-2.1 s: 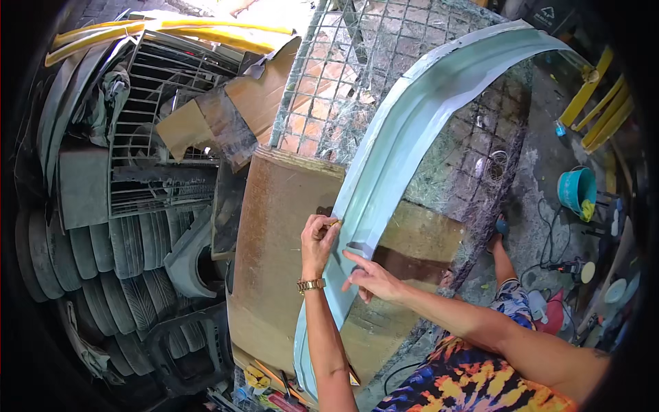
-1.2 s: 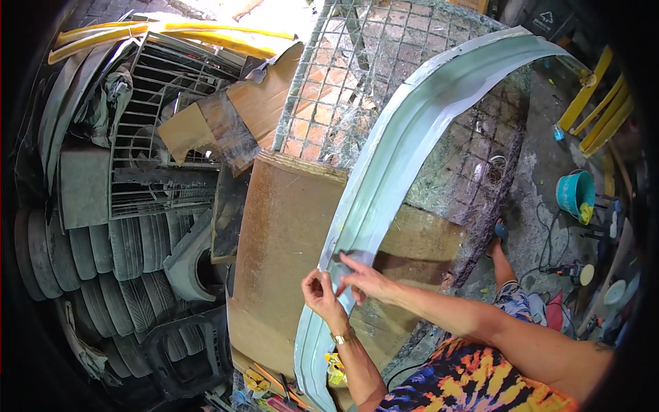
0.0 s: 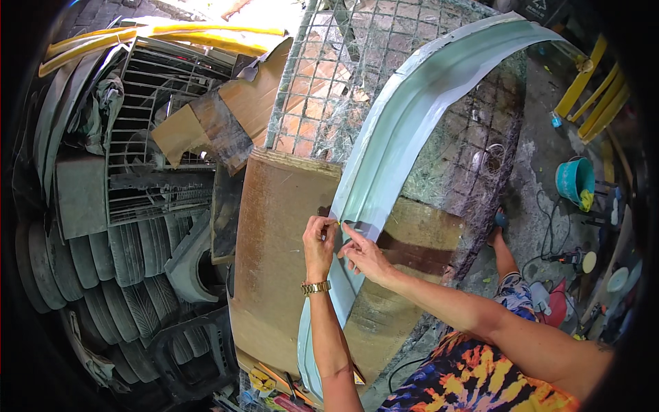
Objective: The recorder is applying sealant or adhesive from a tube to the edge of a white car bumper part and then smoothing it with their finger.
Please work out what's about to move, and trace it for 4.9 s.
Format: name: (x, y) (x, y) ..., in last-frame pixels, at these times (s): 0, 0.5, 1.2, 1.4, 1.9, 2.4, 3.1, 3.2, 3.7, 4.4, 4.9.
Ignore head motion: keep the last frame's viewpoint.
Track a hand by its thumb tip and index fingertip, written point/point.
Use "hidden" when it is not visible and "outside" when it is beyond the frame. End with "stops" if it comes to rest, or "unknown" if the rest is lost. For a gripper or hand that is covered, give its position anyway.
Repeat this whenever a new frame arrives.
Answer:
small lump of yellow putty: (338, 222) (337, 224) (334, 221) hidden hidden hidden hidden hidden (392, 280) (447, 266) (446, 269)
left hand: (334, 224)/(333, 222) (335, 224)/(333, 223) (335, 222)/(331, 221) (332, 221)/(328, 220) (320, 245)/(317, 240) (330, 250)/(331, 232) (331, 237)/(333, 219) (321, 239)/(319, 225) (391, 276)/(365, 264) (346, 226)/(336, 222) (340, 232)/(331, 225)
right hand: (348, 250)/(346, 224) (343, 257)/(343, 226) (355, 270)/(352, 246) (350, 270)/(349, 246) (343, 254)/(343, 224) (350, 239)/(345, 224) (354, 216)/(345, 214) (373, 210)/(360, 202) (399, 288)/(390, 274) (445, 261)/(449, 265) (446, 265)/(451, 267)

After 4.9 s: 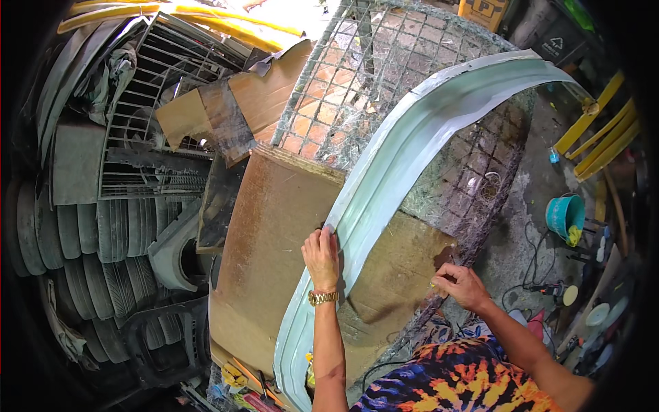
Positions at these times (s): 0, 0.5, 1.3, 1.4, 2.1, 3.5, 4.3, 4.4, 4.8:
yellow-orange packet of putty sticks: (310, 369) (310, 369) (310, 369) (310, 369) (310, 369) (310, 369) (347, 353) (354, 350) (341, 344)
small lump of yellow putty: (433, 284) (434, 283) (445, 301) (445, 300) (448, 303) hidden hidden hidden hidden
left hand: (334, 236)/(327, 228) (335, 232)/(327, 223) (360, 165)/(351, 150) (360, 165)/(351, 150) (359, 161)/(339, 135) (491, 294)/(495, 271) (364, 362)/(340, 363) (372, 360)/(350, 362) (361, 353)/(344, 354)
right hand: (434, 281)/(438, 283) (437, 282)/(439, 283) (447, 304)/(439, 304) (448, 303)/(440, 303) (452, 305)/(442, 305) (470, 262)/(464, 255) (444, 342)/(441, 340) (446, 345)/(445, 341) (496, 298)/(493, 297)

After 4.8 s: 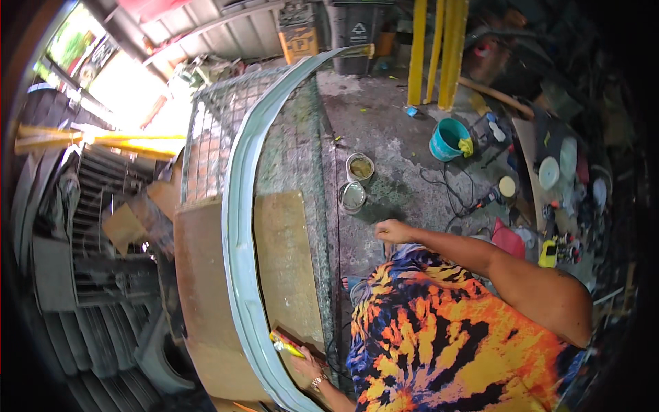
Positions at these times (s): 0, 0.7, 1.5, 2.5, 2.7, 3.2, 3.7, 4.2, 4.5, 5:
yellow-orange packet of putty sticks: (287, 345) (258, 274) (221, 186) (190, 174) stops
small lump of yellow putty: hidden hidden hidden (318, 144) (313, 138) (262, 118) (246, 110) (223, 122) (223, 125) (231, 125)
left hand: (307, 346)/(298, 354) (277, 288)/(268, 294) (238, 207)/(225, 209) (231, 126)/(225, 126) (228, 129)/(223, 127) (262, 122)/(259, 114) (247, 110)/(244, 105) (224, 125)/(223, 120) (222, 128)/(221, 124) (230, 127)/(228, 126)
right hand: (377, 235)/(378, 237) (456, 233)/(457, 235) (424, 184)/(426, 188) (319, 145)/(317, 145) (315, 139)/(312, 139) (259, 113)/(266, 121) (247, 104)/(256, 107) (245, 112)/(251, 118) (247, 116)/(253, 120) (236, 117)/(237, 112)

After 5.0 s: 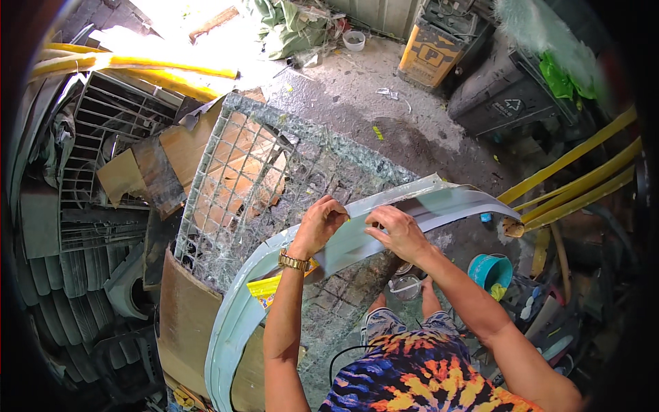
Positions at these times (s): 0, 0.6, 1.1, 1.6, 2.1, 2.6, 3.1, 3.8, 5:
small lump of yellow putty: (347, 217) (349, 218) (348, 216) (344, 211) (329, 244) (337, 250) (344, 248) (325, 247) (336, 271)
left hand: (344, 218)/(342, 216) (345, 215)/(344, 213) (345, 217)/(343, 214) (343, 213)/(339, 210) (328, 246)/(324, 246) (337, 250)/(333, 250) (341, 251)/(342, 247) (325, 248)/(325, 243) (333, 273)/(335, 270)
right hand: (368, 229)/(372, 219) (354, 219)/(361, 210) (364, 227)/(368, 217) (368, 233)/(370, 219) (353, 222)/(357, 208) (358, 218)/(359, 207) (357, 253)/(359, 239) (363, 244)/(359, 229) (385, 288)/(390, 289)

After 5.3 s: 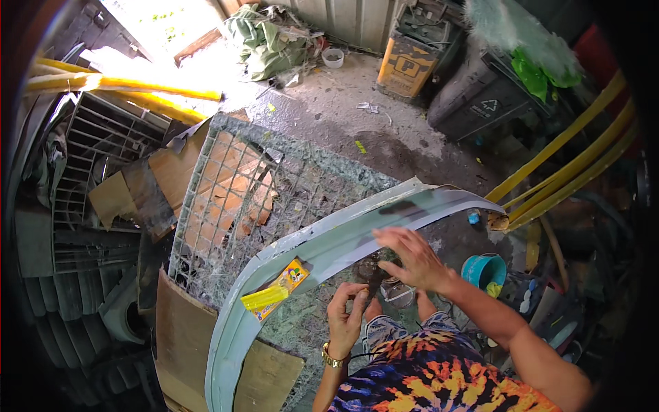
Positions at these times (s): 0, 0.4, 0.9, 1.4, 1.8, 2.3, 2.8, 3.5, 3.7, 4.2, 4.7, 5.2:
small lump of yellow putty: (367, 289) (358, 288) (376, 291) (395, 291) hidden hidden hidden hidden hidden (501, 201) (473, 201) (446, 200)
left hand: (362, 292)/(364, 288) (356, 291)/(356, 287) (377, 294)/(375, 293) (398, 289)/(393, 301) (446, 296)/(448, 302) (474, 282)/(468, 278) (498, 253)/(485, 239) (510, 217)/(501, 210) (513, 210)/(502, 201) (505, 202)/(500, 198) (474, 201)/(470, 198) (448, 196)/(442, 199)
right hand: (383, 265)/(376, 238) (348, 252)/(331, 219) (409, 290)/(400, 268) (459, 281)/(454, 270) (487, 252)/(483, 249) (492, 252)/(488, 248) (504, 268)/(497, 255) (502, 183)/(499, 188) (500, 198)/(498, 202) (498, 199)/(502, 205) (474, 193)/(473, 199) (432, 182)/(430, 185)

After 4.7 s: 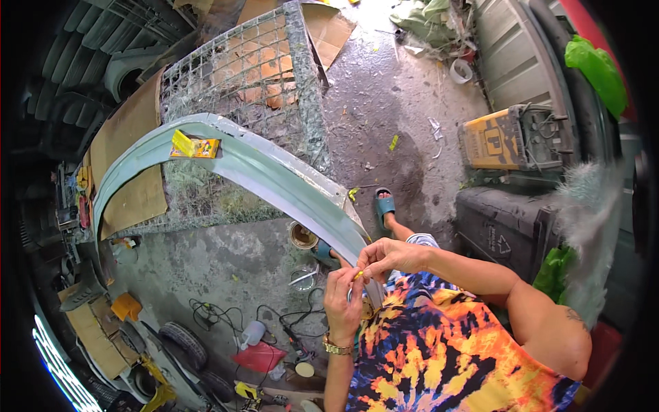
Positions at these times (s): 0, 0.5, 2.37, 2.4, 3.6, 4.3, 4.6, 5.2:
small lump of yellow putty: (358, 275) (347, 246) hidden hidden hidden hidden hidden hidden
small strip of yellow putty: hidden (359, 220) hidden hidden (342, 220) stops
left hand: (359, 277)/(357, 270) (352, 246)/(347, 242) (349, 245)/(346, 239) (349, 245)/(346, 239) (350, 248)/(346, 243) (352, 252)/(349, 244) stops
right hand: (365, 272)/(363, 274) (362, 223)/(360, 223) (354, 230)/(342, 217) (354, 230)/(342, 218) (349, 223)/(347, 220) (362, 231)/(345, 223) (372, 231)/(362, 224) (360, 230)/(350, 224)

